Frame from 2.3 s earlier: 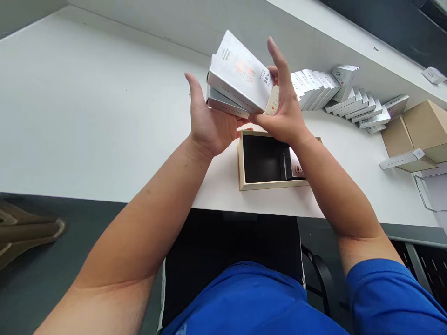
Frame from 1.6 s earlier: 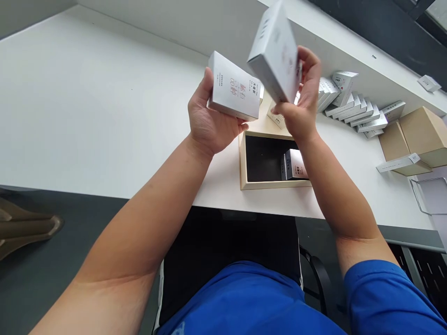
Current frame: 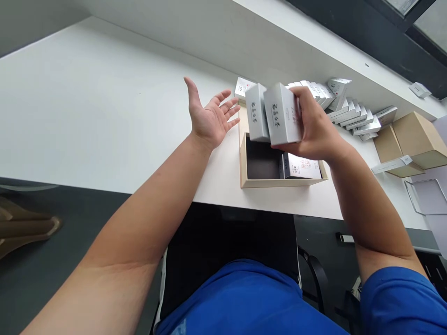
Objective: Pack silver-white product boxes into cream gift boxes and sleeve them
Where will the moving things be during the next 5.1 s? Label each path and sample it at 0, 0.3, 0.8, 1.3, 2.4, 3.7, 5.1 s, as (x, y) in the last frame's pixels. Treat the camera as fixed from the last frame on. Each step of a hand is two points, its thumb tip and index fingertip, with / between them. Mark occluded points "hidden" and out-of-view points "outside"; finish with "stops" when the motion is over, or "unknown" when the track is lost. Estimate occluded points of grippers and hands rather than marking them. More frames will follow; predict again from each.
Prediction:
silver-white product box: (283, 114) (297, 147) (265, 157) (310, 121) (262, 158) (278, 172) (278, 172)
silver-white product box: (257, 113) (270, 146) (250, 168) (263, 165) hidden hidden hidden
cream gift box: (278, 160) (278, 160) (278, 160) (278, 160) (278, 160) (278, 160) (287, 175)
silver-white product box: hidden (280, 111) (280, 111) (280, 111) (280, 111) (278, 111) (328, 135)
right hand: (273, 147)/(278, 102) (293, 170)/(291, 133) (278, 175)/(268, 148) (295, 153)/(303, 116) (268, 177)/(265, 150) (274, 115)/(279, 88) (323, 134)/(335, 123)

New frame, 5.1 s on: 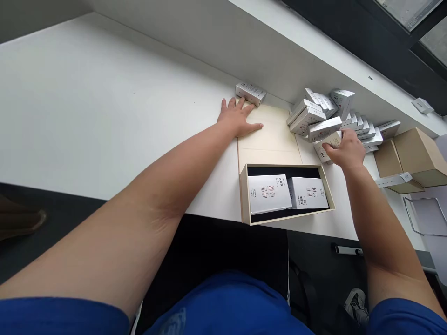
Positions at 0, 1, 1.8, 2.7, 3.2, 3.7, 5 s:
cream gift box: (283, 186) (255, 162) (281, 178) (169, 94) (156, 83) stops
silver-white product box: (328, 146) (330, 145) (328, 146) (328, 147) (333, 159) (314, 163) (315, 161)
silver-white product box: hidden hidden hidden hidden (316, 156) (293, 163) (294, 175)
left hand: (264, 127)/(254, 106) (230, 71)/(203, 59) (271, 216)/(256, 167) (186, 146)/(175, 123) (285, 201)/(285, 169) (306, 187)/(293, 158) (283, 164)/(279, 152)
right hand: (323, 145)/(336, 135) (321, 156)/(342, 144) (320, 155)/(340, 144) (320, 156)/(338, 147) (344, 163)/(325, 156) (325, 167)/(312, 157) (320, 170)/(323, 166)

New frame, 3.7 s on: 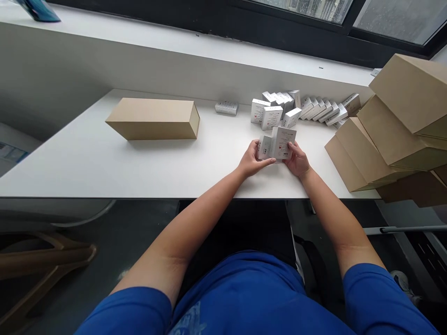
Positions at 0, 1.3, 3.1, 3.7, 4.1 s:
cream gift box: (412, 93) (412, 93) (412, 93) (424, 99) (397, 116)
silver-white product box: (283, 143) (283, 142) (274, 157) (266, 150) (265, 149)
silver-white product box: (265, 148) (271, 158) (272, 167) hidden hidden
left hand: (276, 161)/(265, 144) (258, 152)/(254, 144) (269, 175)/(266, 150) (261, 162)/(257, 145) (264, 160)/(256, 145)
right hand: (288, 143)/(281, 140) (288, 147)/(289, 143) (394, 139)/(386, 116) (431, 94)/outside (411, 134)/outside

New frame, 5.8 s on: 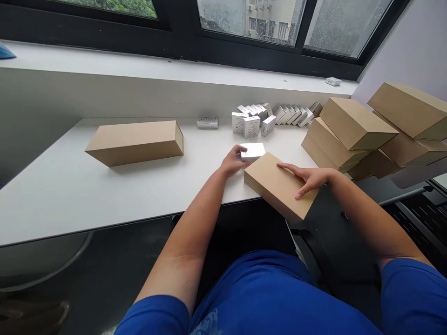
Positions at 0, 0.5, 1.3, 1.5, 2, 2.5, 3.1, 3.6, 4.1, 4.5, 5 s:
cream gift box: (281, 186) (261, 187) (230, 196) (220, 197) (210, 201) (211, 212) (211, 209) (210, 211) (208, 214) (207, 203) (182, 183)
silver-white product box: (252, 151) (248, 141) stops
left hand: (250, 164)/(245, 152) (241, 147)/(233, 139) (196, 205)/(190, 214) (183, 209)/(179, 221) (171, 218)/(168, 232) (163, 214)/(174, 226) (182, 209)/(178, 208) (183, 210)/(181, 202) (179, 216)/(176, 207) (170, 206)/(163, 201) (139, 199)/(163, 192)
right hand: (294, 198)/(277, 163) (266, 187)/(255, 167) (215, 183)/(203, 175) (202, 184)/(191, 176) (186, 186)/(188, 181) (178, 206)/(202, 194) (180, 203)/(201, 193) (172, 188)/(191, 185) (169, 180)/(200, 189) (160, 155)/(195, 162) (122, 123)/(166, 139)

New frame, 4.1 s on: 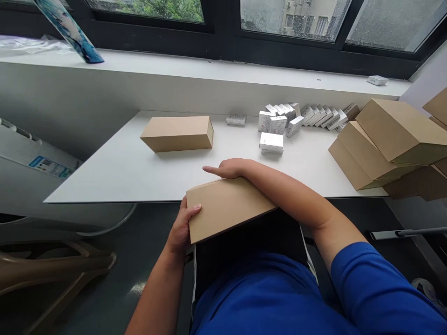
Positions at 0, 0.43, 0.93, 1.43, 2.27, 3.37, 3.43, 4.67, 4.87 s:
cream gift box: (227, 207) (227, 196) (208, 174) (201, 178) (200, 186) (169, 190) (170, 189) (238, 191) (237, 193)
silver-white product box: (272, 140) (272, 140) (272, 140) (272, 140) (272, 140) (267, 141) (269, 143) (281, 166) (247, 182)
silver-white product box: (272, 151) (272, 151) (272, 151) (272, 151) (272, 151) (265, 151) (267, 152) (259, 169) (231, 186)
left hand: (203, 204)/(201, 195) (197, 194)/(191, 187) (174, 184)/(192, 180) (197, 213)/(162, 190) (190, 213)/(176, 208) (169, 222)/(161, 227) (172, 221)/(167, 224) (219, 212)/(214, 188) (218, 216)/(204, 206)
right hand: (198, 170)/(222, 181) (194, 147)/(221, 156) (169, 116)/(200, 133) (222, 178)/(245, 165) (286, 172)/(282, 184) (269, 156)/(272, 139) (272, 158)/(274, 141) (278, 189)/(276, 157) (253, 200)/(254, 174)

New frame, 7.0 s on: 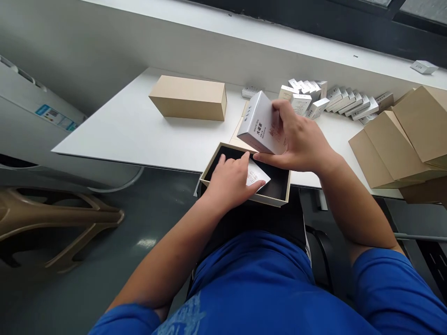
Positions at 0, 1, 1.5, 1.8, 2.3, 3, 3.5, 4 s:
cream gift box: (246, 173) (246, 173) (250, 172) (250, 172) (259, 169) (259, 162) stops
silver-white product box: (262, 125) (271, 154) (266, 177) (270, 179) (275, 182) (277, 174) stops
silver-white product box: (256, 176) (269, 184) hidden hidden hidden hidden hidden hidden
left hand: (262, 182)/(250, 156) (256, 180)/(246, 153) (244, 195)/(240, 161) (246, 200)/(245, 182) (255, 194)/(255, 184) (246, 155)/(248, 148) (257, 103)/(253, 91) (261, 86)/(244, 85)
right hand: (255, 156)/(265, 112) (275, 175)/(270, 145) (264, 196)/(275, 169) (257, 198)/(260, 168) (253, 178)/(263, 177) (309, 134)/(308, 135) (296, 110)/(309, 98) (285, 106)/(300, 99)

